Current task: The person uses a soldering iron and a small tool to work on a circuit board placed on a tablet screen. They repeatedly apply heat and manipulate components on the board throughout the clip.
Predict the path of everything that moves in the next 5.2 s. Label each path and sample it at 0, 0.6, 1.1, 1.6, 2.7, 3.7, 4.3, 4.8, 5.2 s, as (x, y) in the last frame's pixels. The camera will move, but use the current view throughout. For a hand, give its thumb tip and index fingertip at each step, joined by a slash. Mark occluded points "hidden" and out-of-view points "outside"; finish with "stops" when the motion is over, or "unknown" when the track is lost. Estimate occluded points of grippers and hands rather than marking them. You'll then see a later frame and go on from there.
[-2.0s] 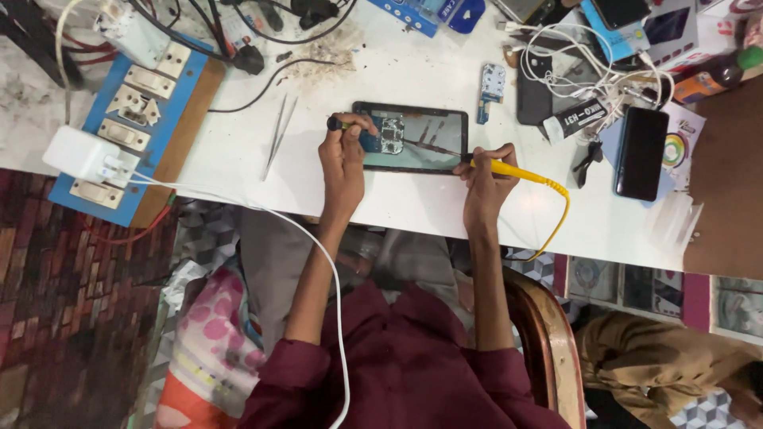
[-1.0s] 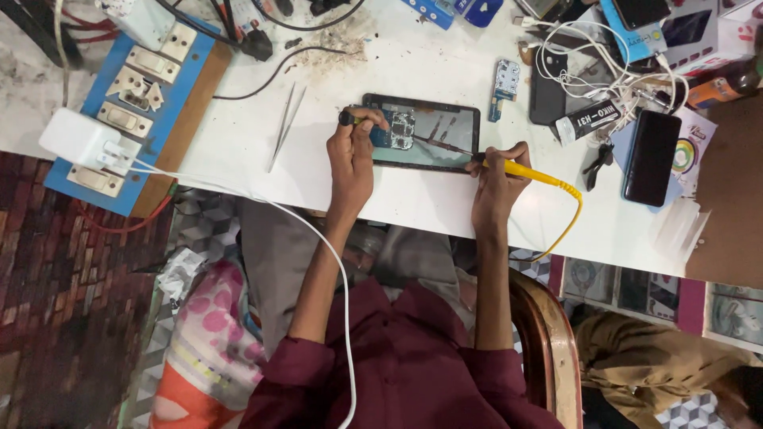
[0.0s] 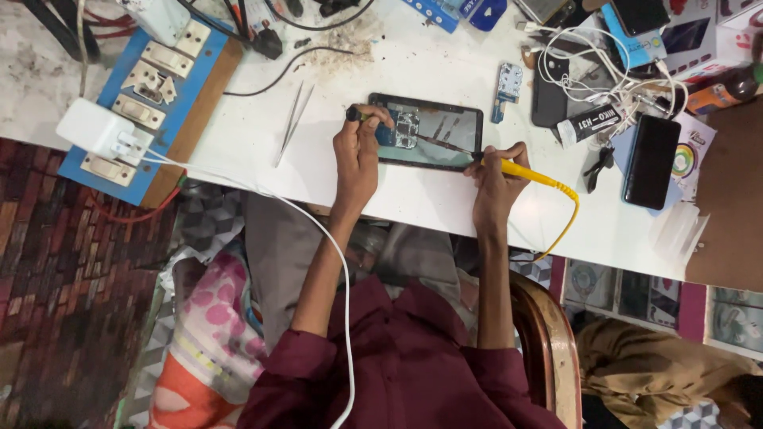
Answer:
right hand: (491, 147)/(497, 162) (476, 147)/(486, 160) (475, 149)/(487, 162) (480, 150)/(493, 163) (493, 151)/(504, 163) (489, 146)/(499, 161) (473, 147)/(481, 157) (487, 146)/(493, 161) (484, 150)/(494, 165)

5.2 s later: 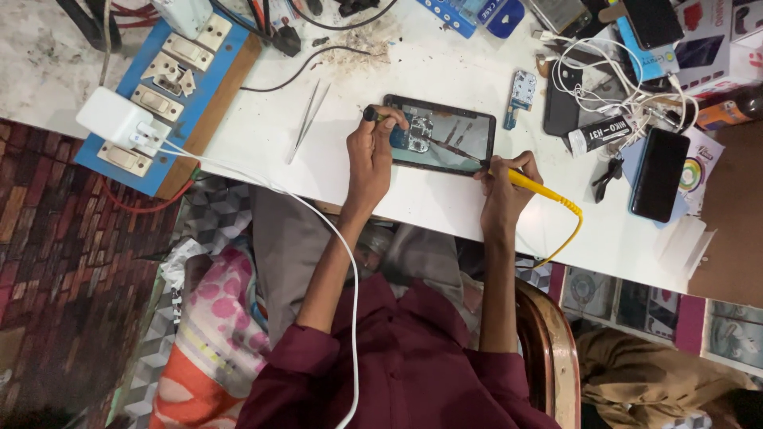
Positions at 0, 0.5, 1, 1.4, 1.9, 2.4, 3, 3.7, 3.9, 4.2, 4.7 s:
yellow soldering iron: (517, 179) (518, 179) (518, 182) (524, 178) (523, 167) (528, 163) (544, 176) (519, 176) (518, 180) (518, 176) (514, 175)
right hand: (496, 156)/(506, 171) (497, 155)/(506, 171) (495, 157)/(506, 170) (505, 151)/(509, 165) (521, 158)/(514, 152) (538, 162)/(522, 145) (552, 164)/(530, 162) (511, 160)/(510, 174) (509, 162)/(510, 176) (505, 158)/(506, 172) (500, 154)/(504, 169)

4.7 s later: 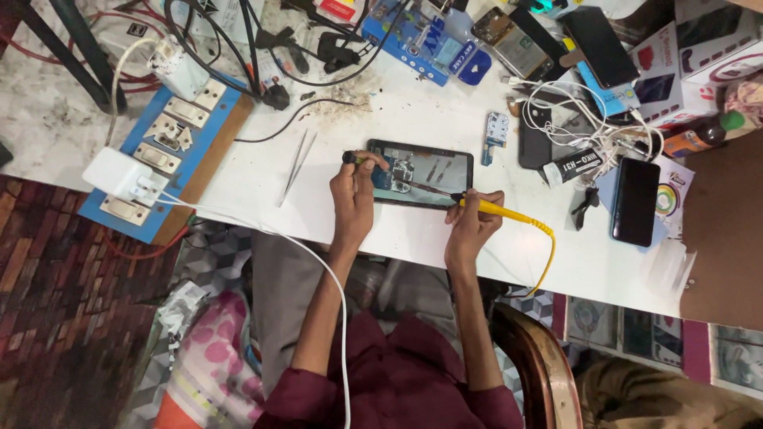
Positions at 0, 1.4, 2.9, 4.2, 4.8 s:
small black and green screwdriver: (358, 160) hidden (343, 144) (357, 157) (355, 153)
blue circuit board with metal shields: (392, 173) (378, 166) (388, 171) stops
left hand: (368, 159)/(380, 164) (506, 338)/(545, 299) (357, 147)/(319, 108) (367, 156)/(347, 118) (364, 152)/(367, 131)

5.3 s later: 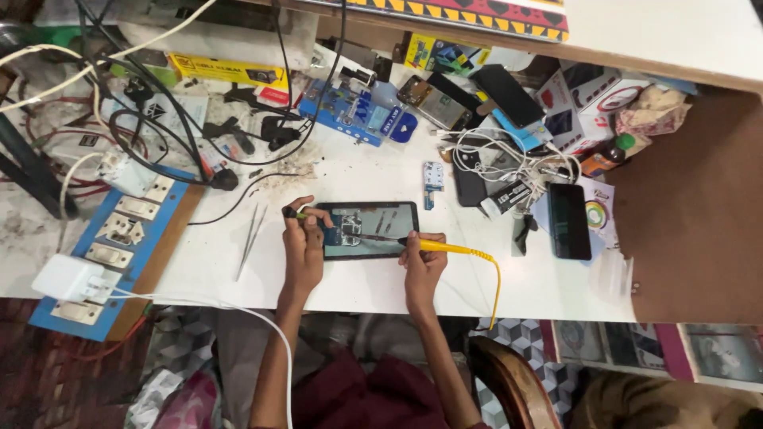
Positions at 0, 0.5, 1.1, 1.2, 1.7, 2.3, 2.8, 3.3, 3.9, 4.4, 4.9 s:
left hand: (311, 213)/(315, 198) (312, 213)/(317, 201) (307, 212)/(311, 200) (305, 212)/(309, 199) (309, 210)/(312, 203) (307, 216)/(306, 212) (304, 217)/(303, 215) (300, 210)/(303, 207) (307, 211)/(311, 212) stops
right hand: (412, 233)/(416, 241) (413, 233)/(417, 241) (414, 232)/(418, 238) (416, 232)/(419, 239) (417, 232)/(419, 238) (413, 233)/(416, 242) (408, 237)/(412, 244) (428, 232)/(429, 241) (414, 232)/(420, 241) stops

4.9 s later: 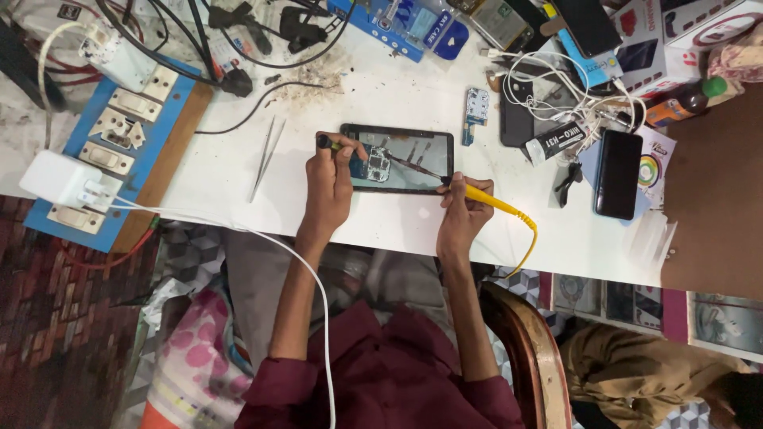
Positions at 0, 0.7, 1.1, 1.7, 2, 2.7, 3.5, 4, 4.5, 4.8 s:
small black and green screwdriver: (334, 145) (327, 140) (329, 142) (327, 142) (323, 141) (332, 146) (282, 142) (290, 139) (319, 137) (330, 133)
blue circuit board with metal shields: (368, 162) (368, 163) (366, 159) (365, 161) (365, 162) (363, 168) (353, 157) (360, 157) (366, 160) (367, 161)
left hand: (346, 142)/(350, 143) (339, 140)/(346, 144) (340, 142)/(347, 145) (336, 143)/(344, 146) (335, 140)/(340, 144) (340, 144)/(349, 147) (289, 139)/(302, 139) (297, 137)/(309, 132) (326, 139)/(340, 138) (339, 137)/(352, 141)
right hand: (459, 175)/(462, 186) (459, 175)/(464, 188) (454, 175)/(463, 185) (438, 177)/(448, 182) (455, 175)/(458, 185) (444, 176)/(451, 184) (455, 177)/(464, 190) stops

